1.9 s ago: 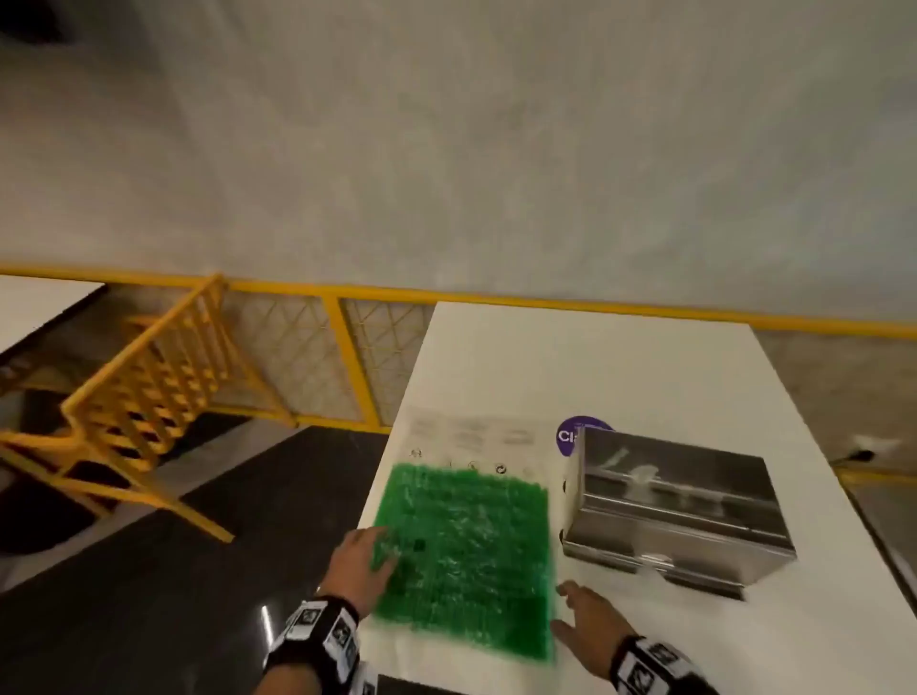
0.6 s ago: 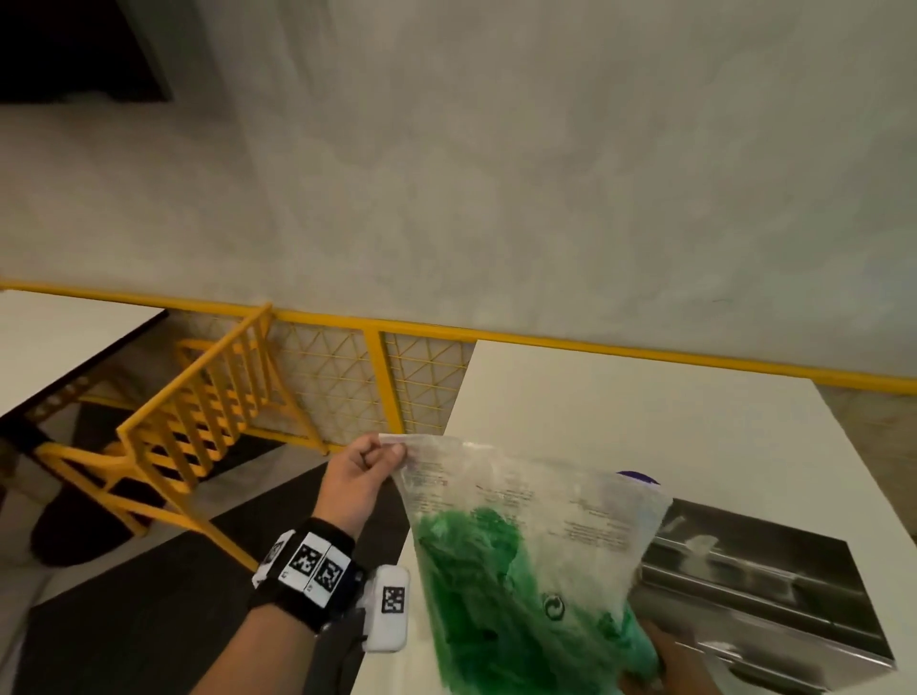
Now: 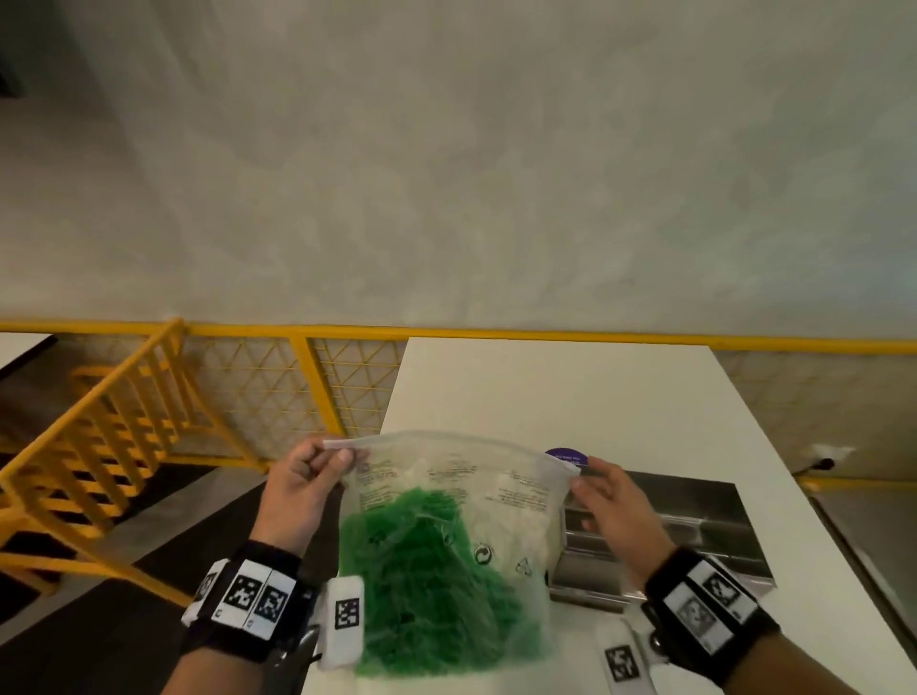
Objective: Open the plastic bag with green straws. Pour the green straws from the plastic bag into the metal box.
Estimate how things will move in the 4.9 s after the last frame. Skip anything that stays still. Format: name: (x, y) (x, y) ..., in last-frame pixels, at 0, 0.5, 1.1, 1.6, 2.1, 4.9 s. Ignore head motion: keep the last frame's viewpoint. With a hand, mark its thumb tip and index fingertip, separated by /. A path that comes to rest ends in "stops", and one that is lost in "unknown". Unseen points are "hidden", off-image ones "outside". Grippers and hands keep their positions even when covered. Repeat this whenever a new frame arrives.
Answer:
clear plastic bag: (451, 552) (467, 558) (502, 581) (513, 542) (526, 536) hidden
bunch of green straws: (433, 590) (445, 597) (476, 630) (484, 580) (500, 571) hidden
left hand: (347, 454)/(353, 449) (384, 425)/(366, 378) (553, 468)/(550, 462) (441, 428)/(440, 432) (388, 439)/(394, 438) unknown
right hand: (571, 478)/(576, 462) (549, 455)/(560, 456) (557, 472)/(553, 473) (624, 446)/(623, 447) (661, 457)/(668, 447) unknown

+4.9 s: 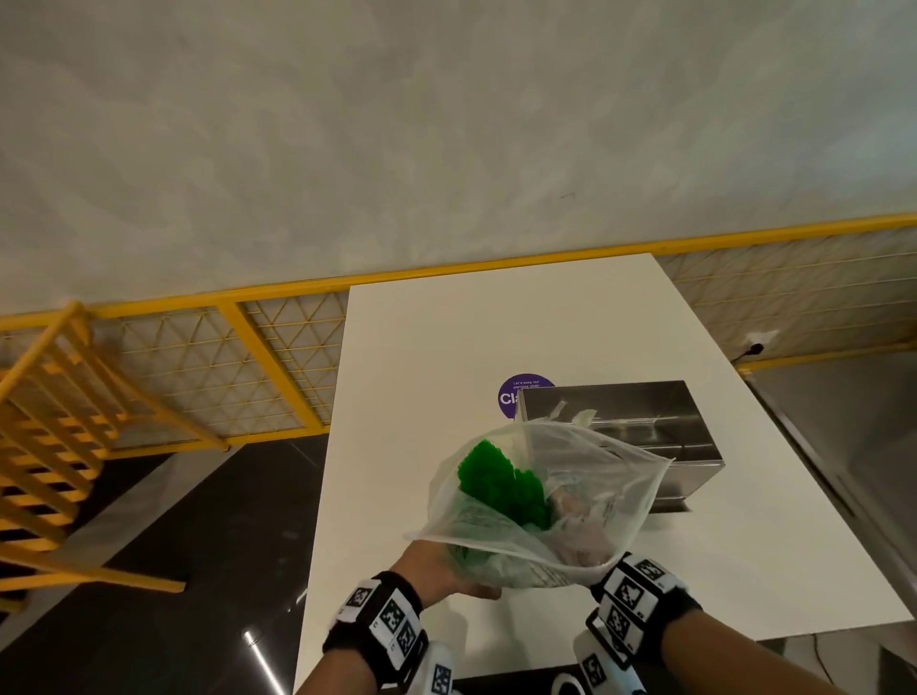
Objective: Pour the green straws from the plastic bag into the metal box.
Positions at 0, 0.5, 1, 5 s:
clear plastic bag: hidden hidden (495, 477) (498, 513)
bunch of green straws: hidden hidden (475, 478) (495, 487)

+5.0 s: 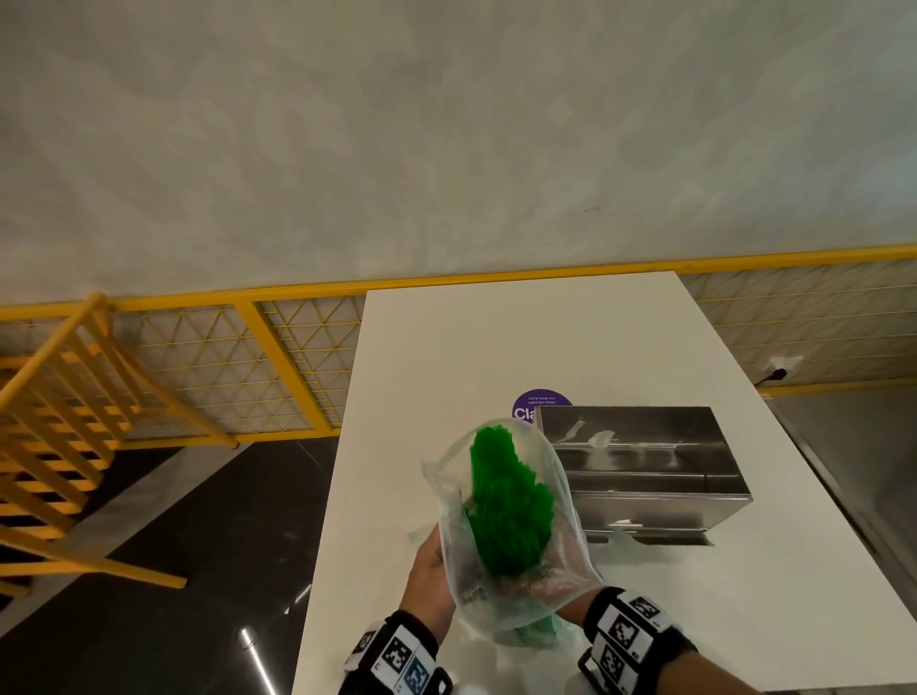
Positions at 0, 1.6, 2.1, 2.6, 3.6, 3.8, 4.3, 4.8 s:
clear plastic bag: (512, 537) hidden (514, 570) (516, 579) (526, 608) (532, 619) (529, 633) (526, 648)
bunch of green straws: (509, 509) hidden (509, 523) (505, 520) (515, 537) (513, 543) (506, 561) (499, 580)

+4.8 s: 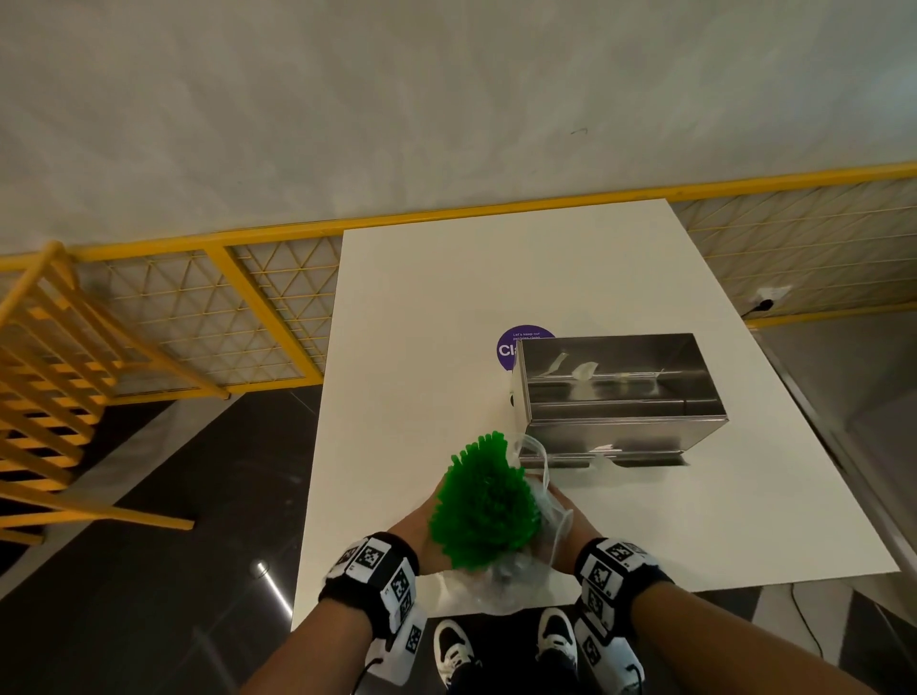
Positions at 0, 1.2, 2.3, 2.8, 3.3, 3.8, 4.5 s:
clear plastic bag: (509, 562) (505, 562) (488, 553) (481, 563) (462, 504) (517, 403) (498, 354)
bunch of green straws: (483, 504) (501, 478) (494, 478) (485, 486) (489, 422) (589, 334) (625, 379)
left hand: (486, 493)/(490, 495) (503, 527)/(508, 493) (490, 493)/(488, 491) (503, 528)/(488, 501) (471, 491)/(471, 418) (543, 397)/(551, 315) (603, 356)/(598, 342)
right hand: (515, 536)/(516, 492) (512, 561)/(521, 449) (487, 545)/(508, 460) (487, 546)/(496, 468) (464, 483)/(499, 411) (547, 386)/(555, 355) (715, 380)/(719, 356)

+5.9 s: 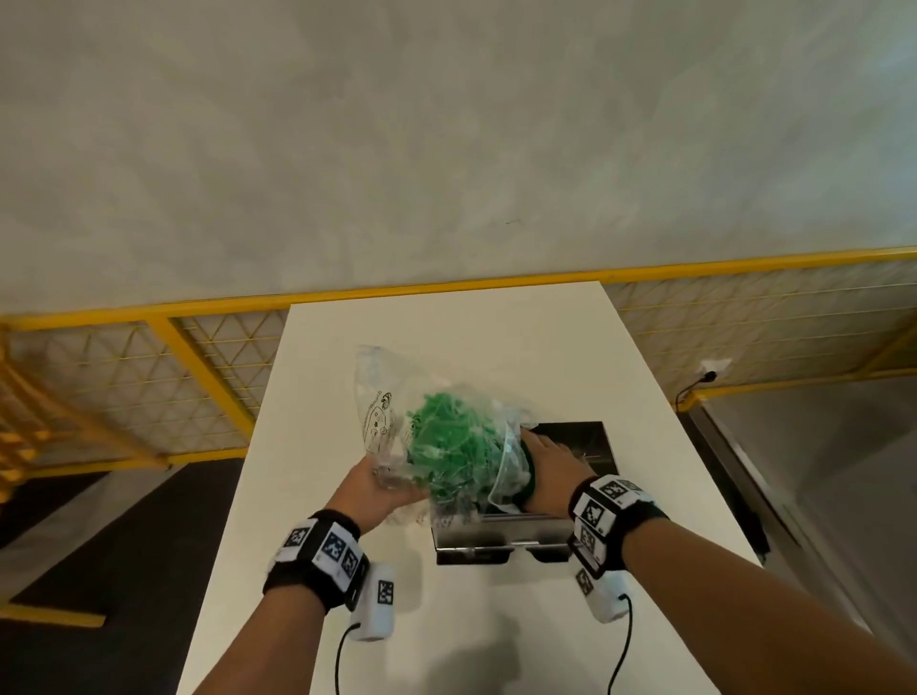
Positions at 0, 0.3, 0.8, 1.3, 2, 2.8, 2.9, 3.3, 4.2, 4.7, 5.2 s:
clear plastic bag: (437, 434) (451, 440) (450, 449) (416, 425) (431, 449) (395, 424) (395, 424) (393, 425) (332, 404) (361, 396) (367, 391)
left hand: (435, 492)/(421, 440) (445, 479)/(433, 443) (453, 476)/(441, 461) (385, 417)/(377, 421) (429, 484)/(423, 475) (357, 432)/(348, 397) (327, 423)/(299, 379) (394, 493)/(396, 493) (306, 423)/(314, 413) (422, 455)/(418, 444) (418, 420)/(417, 419)
right hand: (505, 505)/(511, 426) (522, 501)/(521, 424) (533, 493)/(526, 424) (529, 507)/(528, 436) (522, 503)/(513, 429) (496, 510)/(510, 429) (497, 510)/(511, 430) (495, 510)/(510, 431) (497, 513)/(507, 431) (444, 495)/(460, 408) (426, 498)/(444, 415)

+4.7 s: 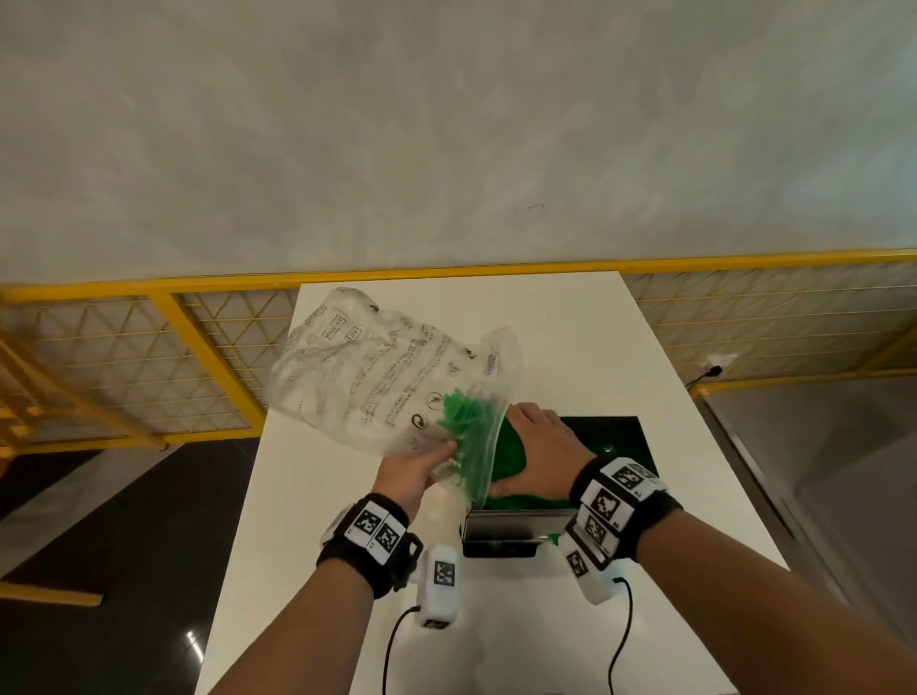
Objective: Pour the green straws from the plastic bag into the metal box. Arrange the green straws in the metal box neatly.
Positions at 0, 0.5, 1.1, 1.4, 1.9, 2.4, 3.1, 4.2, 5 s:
clear plastic bag: (394, 384) (401, 379) (404, 384) (366, 399) (317, 405) (331, 475) (346, 472) stops
bunch of green straws: (494, 447) (490, 450) (494, 454) (490, 451) (488, 450) (489, 451) (487, 452) (518, 459) (531, 459)
left hand: (456, 446)/(452, 435) (453, 411)/(449, 409) (451, 418)/(448, 412) (396, 401)/(402, 395) (331, 391)/(337, 385) (373, 499)/(355, 513) (312, 497)/(316, 501) (422, 465)/(403, 443) (512, 424)/(475, 387)
right hand: (482, 489)/(494, 399) (464, 492)/(477, 405) (466, 487)/(481, 410) (470, 486)/(475, 411) (475, 494)/(475, 402) (476, 493)/(475, 410) (474, 497)/(476, 406) (584, 517)/(590, 501) (577, 503)/(564, 427)

